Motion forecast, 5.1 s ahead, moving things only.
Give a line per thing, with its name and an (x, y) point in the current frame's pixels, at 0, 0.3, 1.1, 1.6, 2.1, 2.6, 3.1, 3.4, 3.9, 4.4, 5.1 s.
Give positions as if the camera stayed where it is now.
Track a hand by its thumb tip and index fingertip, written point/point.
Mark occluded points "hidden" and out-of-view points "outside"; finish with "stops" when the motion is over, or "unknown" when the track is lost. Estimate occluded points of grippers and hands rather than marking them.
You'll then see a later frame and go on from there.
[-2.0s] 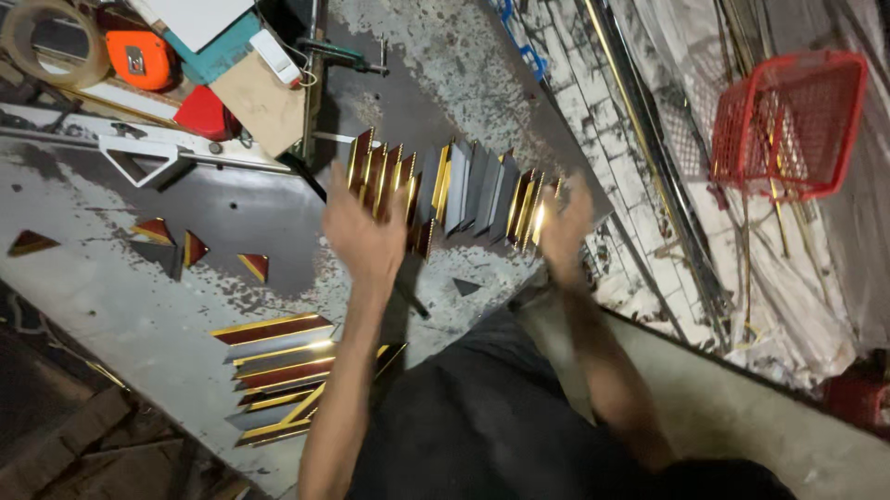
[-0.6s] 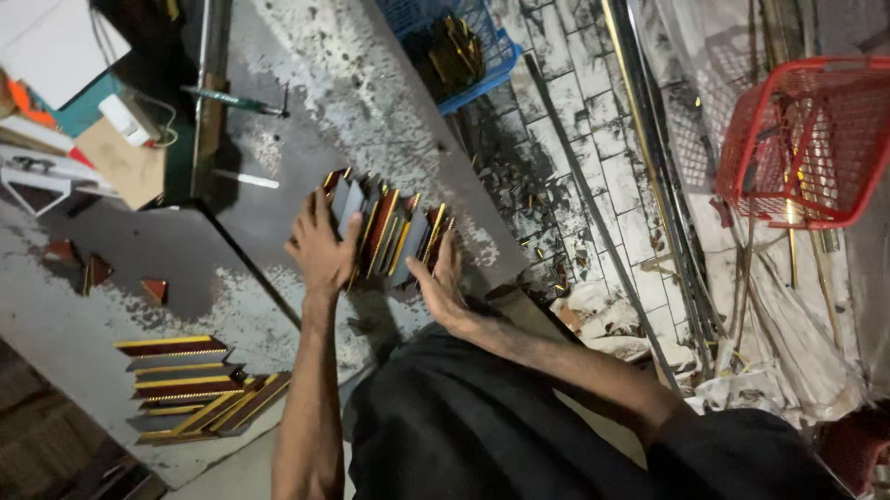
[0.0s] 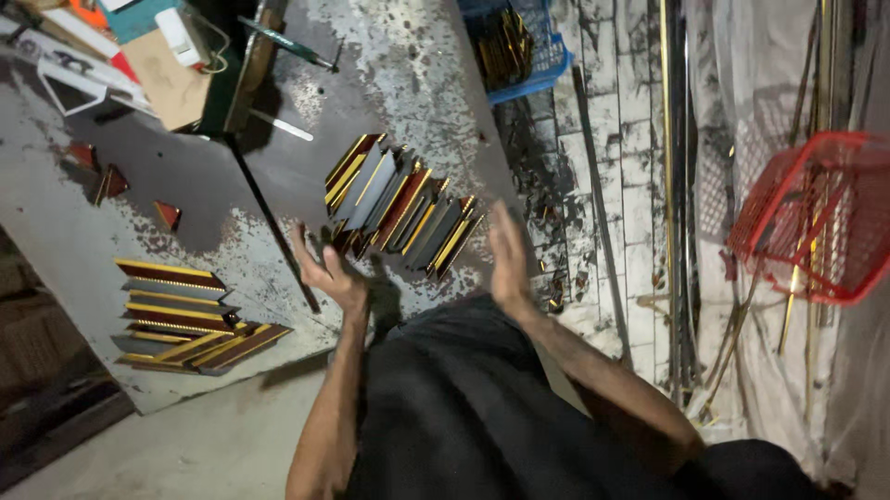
red and gold moulding strip: hidden hidden hidden hidden hidden (280, 327) (285, 326) (284, 341) (300, 360) (293, 363) (302, 190)
triangular red and gold offcut: (114, 182) (114, 182) (114, 182) (114, 182) (114, 182) (114, 182) (114, 182) (114, 182) (22, 125) hidden hidden
left hand: (324, 241)/(289, 218) (330, 235)/(292, 214) (333, 180)/(298, 160) (368, 166)/(332, 137) (336, 234)/(320, 212) (263, 339)/(238, 327) (252, 316)/(222, 295) (178, 222)/(118, 193) (69, 139)/(49, 106) (7, 145)/(3, 147) (196, 235)/(188, 216)
right hand: (495, 227)/(499, 200) (434, 146)/(416, 105) (492, 224)/(507, 205) (471, 268)/(476, 274) (501, 250)/(500, 250) (365, 289)/(366, 283) (308, 331)/(289, 301) (298, 344)/(283, 304) (325, 353)/(312, 323) (318, 354)/(303, 332) (319, 165)/(324, 156)

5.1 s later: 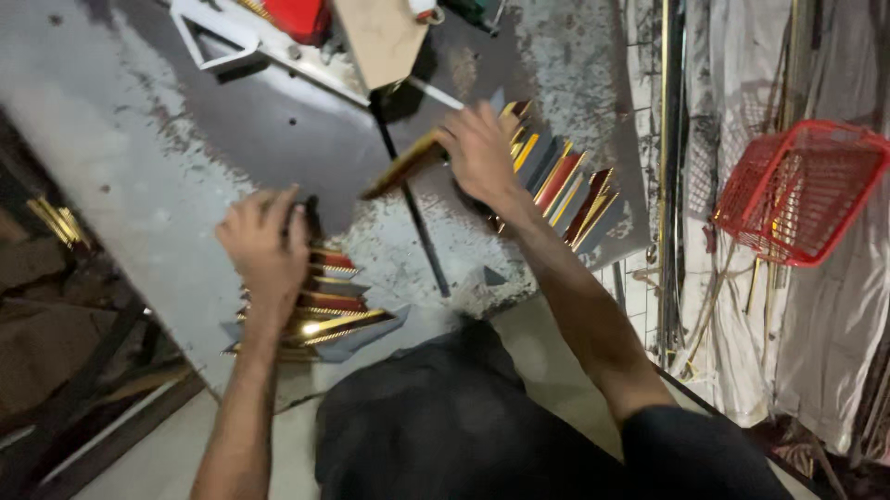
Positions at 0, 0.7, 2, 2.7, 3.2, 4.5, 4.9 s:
red and gold moulding strip: (403, 164) (389, 130) (457, 140) (466, 220) stops
red and gold moulding strip: (323, 260) (323, 260) (315, 247) (429, 215) (424, 157) (499, 196) (499, 196)
red and gold moulding strip: hidden (302, 301) (302, 301) (302, 301) (302, 301) (421, 256) (433, 179)
triangular red and gold offcut: hidden hidden (256, 138) (274, 192) stops
left hand: (298, 213)/(292, 191) (372, 183)/(354, 167) (288, 205)/(259, 182) (419, 248)/(407, 230) (392, 212)/(382, 208) (401, 250)/(397, 244) (412, 226)/(400, 209)
right hand: (438, 136)/(441, 126) (424, 161)/(413, 116) (487, 144)/(451, 124) (450, 194)/(442, 184) (442, 177)/(442, 152) (474, 253)/(466, 221) (446, 161)/(452, 143)

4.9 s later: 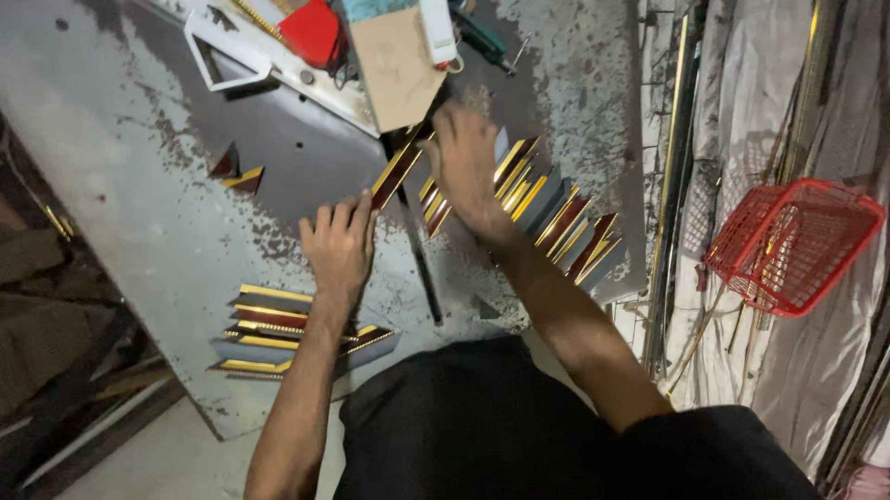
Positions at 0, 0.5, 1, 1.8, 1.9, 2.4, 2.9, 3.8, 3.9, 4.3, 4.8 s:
red and gold moulding strip: (400, 164) (397, 146) (415, 75) (458, 163) (458, 163) (458, 163) hidden hidden hidden hidden hidden
red and gold moulding strip: (275, 296) (275, 296) (275, 296) (311, 301) (307, 297) (289, 288) (414, 210) (395, 144) (393, 145) (436, 118) (478, 166)
triangular red and gold offcut: hidden hidden (325, 105) (274, 191) stops
triangular red and gold offcut: hidden hidden hidden hidden hidden hidden hidden hidden hidden (322, 155) (294, 230)
left hand: (375, 213)/(364, 193) (380, 190)/(342, 191) (316, 135)/(308, 140) (297, 318)/(299, 291) (302, 315)/(311, 285) (296, 275)/(296, 259) (394, 242)/(382, 214) (362, 191)/(356, 188) (360, 190)/(356, 187) (309, 173)/(302, 171) (509, 207)/(453, 159)
right hand: (420, 147)/(429, 129) (435, 156)/(428, 126) (440, 86)/(418, 50) (496, 230)/(492, 212) (496, 233)/(492, 214) (487, 242)/(482, 222) (429, 177)/(428, 172) (437, 150)/(427, 120) (442, 151)/(426, 120) (452, 121)/(428, 81) (621, 226)/(662, 221)

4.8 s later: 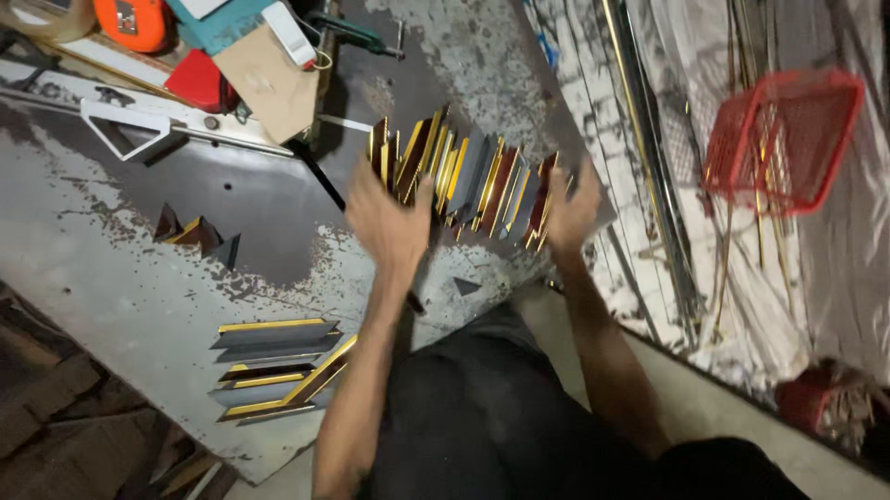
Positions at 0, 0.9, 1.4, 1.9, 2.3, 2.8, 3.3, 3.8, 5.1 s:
bunch of red and gold mitred frame pieces: (470, 181) (455, 214) (460, 221) (450, 206) (454, 200) (459, 198) (459, 207) (455, 201) (407, 166)
left hand: (428, 181)/(359, 153) (440, 198)/(409, 161) (431, 190)/(401, 158) (384, 250)/(341, 239) (396, 230)/(341, 230) (402, 198)/(364, 182) (402, 217)/(353, 213) (529, 239)/(506, 200) (458, 216)/(449, 192)
right hand: (553, 165)/(591, 147) (461, 244)/(502, 205) (494, 255)/(503, 220) (575, 135)/(541, 120) (456, 122)/(417, 94) (434, 155)/(391, 132) (407, 167)/(373, 152) (527, 115)/(491, 96) (541, 161)/(519, 159)

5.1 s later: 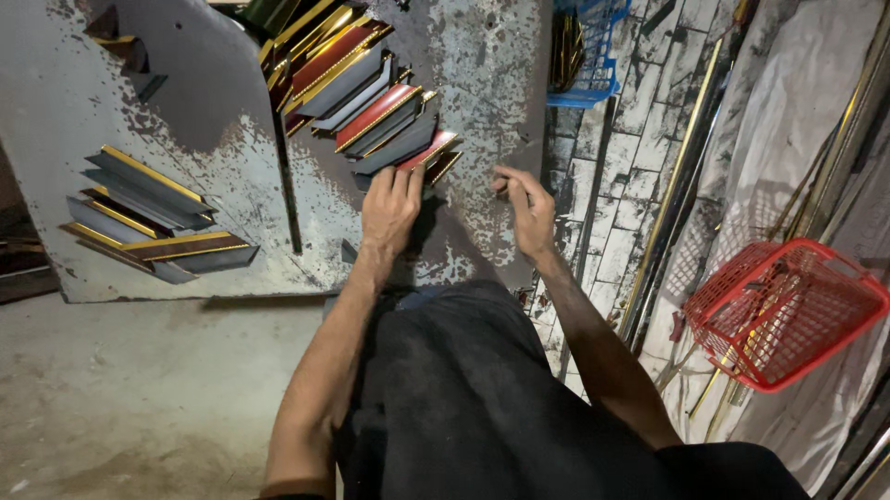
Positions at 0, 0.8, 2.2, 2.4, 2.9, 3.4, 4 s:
small stack of grey-backed frame pieces: hidden (425, 172) (460, 223) (460, 222) (463, 222) (452, 222) (449, 220)
left hand: (414, 186)/(418, 158) (447, 211)/(451, 177) (431, 187)/(419, 152) (420, 193)/(423, 163) (434, 209)/(443, 175) (400, 177)/(400, 142) (383, 154)/(383, 119)
right hand: (513, 180)/(498, 168) (482, 213)/(483, 195) (470, 240)/(486, 227) stops

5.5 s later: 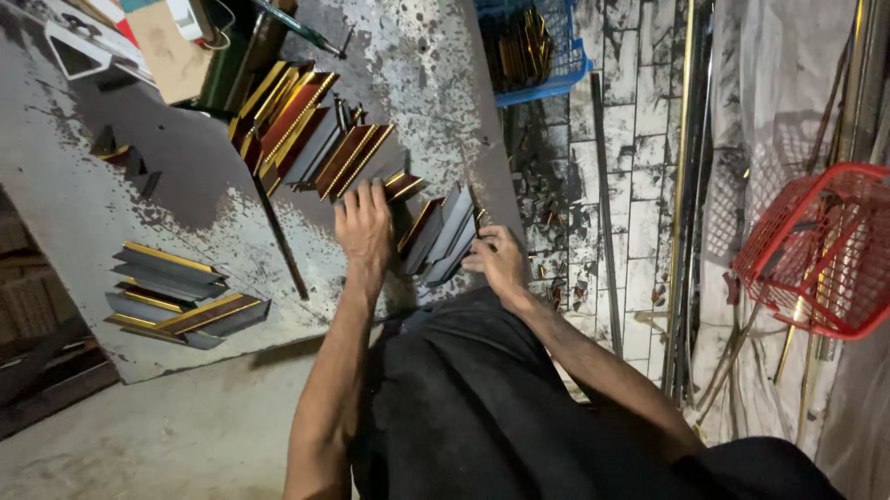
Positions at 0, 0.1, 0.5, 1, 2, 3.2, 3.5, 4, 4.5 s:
small stack of grey-backed frame pieces: (442, 233) (442, 235) (449, 238) (419, 242) (425, 240) (442, 239) (432, 236) (429, 235) (447, 237)
left hand: (371, 190)/(370, 169) (365, 197)/(365, 172) (427, 237)/(402, 205) (378, 194)/(350, 160) (370, 194)/(366, 176) (424, 224)/(391, 195) (355, 179)/(330, 135) (352, 163)/(345, 142) (435, 212)/(395, 188)
right hand: (478, 244)/(481, 233) (476, 243)/(479, 233) (472, 242)/(479, 232) (451, 245)/(458, 237) (459, 245)/(467, 235) (468, 243)/(475, 233) (470, 242)/(476, 231) (471, 244)/(477, 233) (454, 255)/(463, 242)

